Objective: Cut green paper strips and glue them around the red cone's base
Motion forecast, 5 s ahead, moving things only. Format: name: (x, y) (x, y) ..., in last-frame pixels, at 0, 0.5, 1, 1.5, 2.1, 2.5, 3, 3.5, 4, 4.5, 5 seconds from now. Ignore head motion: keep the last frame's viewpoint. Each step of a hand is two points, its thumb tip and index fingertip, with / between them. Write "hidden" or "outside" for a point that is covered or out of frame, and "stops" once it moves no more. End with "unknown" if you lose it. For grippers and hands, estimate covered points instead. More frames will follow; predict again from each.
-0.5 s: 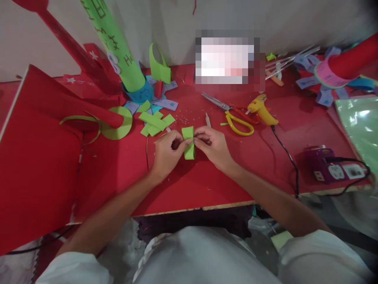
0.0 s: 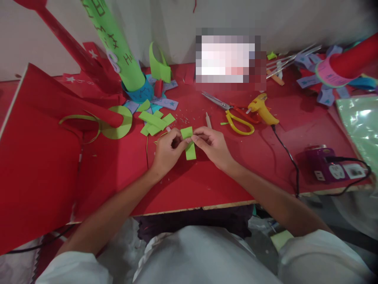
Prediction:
green paper strip: (190, 144) (191, 147) (192, 146) (191, 146) (191, 148) (191, 148) (191, 148) (193, 141) (194, 141) (194, 140) (198, 135)
left hand: (194, 138)/(180, 145) (192, 142)/(182, 147) (186, 138)/(185, 141) (185, 138)/(184, 142) (187, 139)/(184, 143) (187, 139)/(185, 145) (186, 139)/(184, 145) (191, 144)/(187, 149) (191, 143)/(187, 149) (193, 145)/(186, 151) (196, 148)/(187, 155)
right hand: (190, 137)/(192, 139) (190, 138)/(193, 141) (191, 137)/(194, 142) (188, 140)/(194, 146) (188, 140)/(194, 146) (187, 140)/(195, 147) (187, 141)/(195, 147) (192, 134)/(201, 144) (192, 134)/(201, 143) (192, 135)/(201, 142) (199, 129)/(204, 137)

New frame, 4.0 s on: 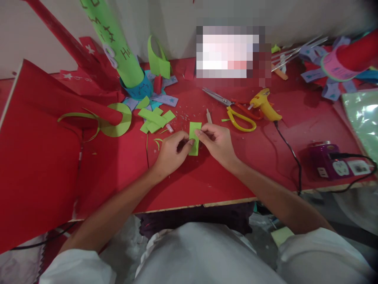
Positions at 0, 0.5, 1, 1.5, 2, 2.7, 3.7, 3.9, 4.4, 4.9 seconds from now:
green paper strip: (194, 138) (195, 137) (199, 132) (200, 128) (200, 128) (206, 125) (202, 131) (203, 130) stops
left hand: (192, 141)/(187, 147) (193, 142)/(186, 148) (197, 146)/(187, 152) (195, 144)/(187, 150) (196, 143)/(189, 152) (193, 137)/(191, 147) (197, 141)/(191, 153) (196, 140)/(192, 153) (195, 140)/(191, 154) (195, 140)/(187, 154)
right hand: (192, 131)/(201, 140) (192, 131)/(201, 139) (199, 126)/(205, 134) (192, 133)/(198, 138) (193, 133)/(198, 139) (199, 125)/(207, 133) (192, 137)/(195, 143) (192, 135)/(197, 142) (193, 134)/(197, 142) (193, 133)/(200, 143)

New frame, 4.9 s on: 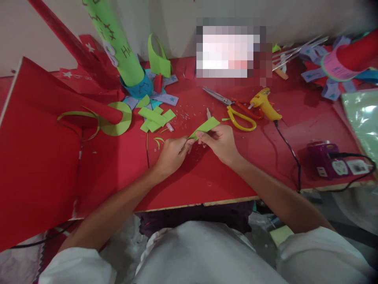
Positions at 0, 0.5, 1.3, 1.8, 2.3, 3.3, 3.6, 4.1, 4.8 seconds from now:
green paper strip: (204, 127) (200, 129) (192, 144) (194, 145) stops
left hand: (195, 139)/(187, 153) (194, 142)/(186, 155) (189, 137)/(187, 140) stops
right hand: (194, 132)/(200, 142) (194, 134)/(201, 145) (192, 137)/(196, 138) (192, 138)/(195, 138) (193, 137)/(196, 135) (191, 141)/(197, 138) (191, 142)/(196, 138) (192, 141)/(197, 139) (192, 138)/(196, 138)

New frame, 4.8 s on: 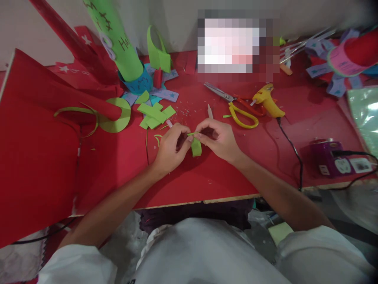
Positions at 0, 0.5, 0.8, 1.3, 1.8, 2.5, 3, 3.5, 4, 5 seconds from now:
right hand: (192, 135)/(196, 136) (192, 135)/(197, 136) (189, 139)/(195, 138) (191, 135)/(198, 137) (194, 134)/(197, 134) (195, 133)/(194, 135) (196, 132)/(194, 133) (237, 105)/(203, 118) (239, 101)/(205, 112) (201, 124)/(199, 127)

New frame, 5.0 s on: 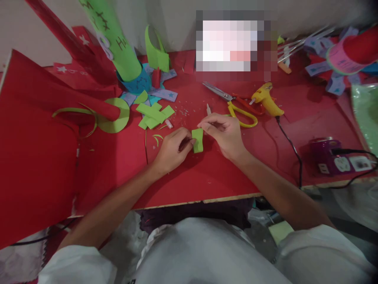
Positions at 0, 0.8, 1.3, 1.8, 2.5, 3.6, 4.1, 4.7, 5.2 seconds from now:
right hand: (199, 124)/(198, 126) (193, 133)/(195, 134) stops

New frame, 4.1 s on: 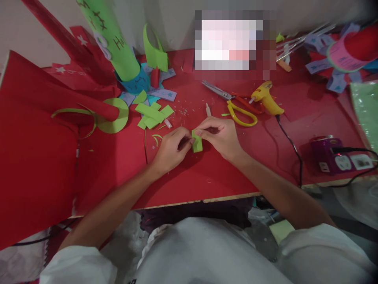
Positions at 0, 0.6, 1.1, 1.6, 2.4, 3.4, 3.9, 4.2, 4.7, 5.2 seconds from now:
green paper strip: (197, 141) (198, 143) (198, 143) (196, 140) (194, 142) (193, 142) (192, 134) (192, 133) (191, 136) (194, 140)
left hand: (192, 139)/(187, 144) (191, 140)/(188, 144) (191, 141)/(188, 145) (191, 138)/(187, 143) (188, 135)/(186, 137) (187, 134)/(185, 137) (181, 136)/(184, 140) (185, 136)/(185, 139) (188, 138)/(188, 139) (193, 144)/(192, 145)
right hand: (192, 131)/(195, 135) (191, 133)/(193, 136) (192, 133)/(194, 137) (193, 130)/(194, 130) (194, 130)/(196, 133) (195, 132)/(194, 137) (199, 133)/(195, 142) (199, 134)/(194, 140) (194, 136)/(193, 139) (195, 147)/(197, 145)

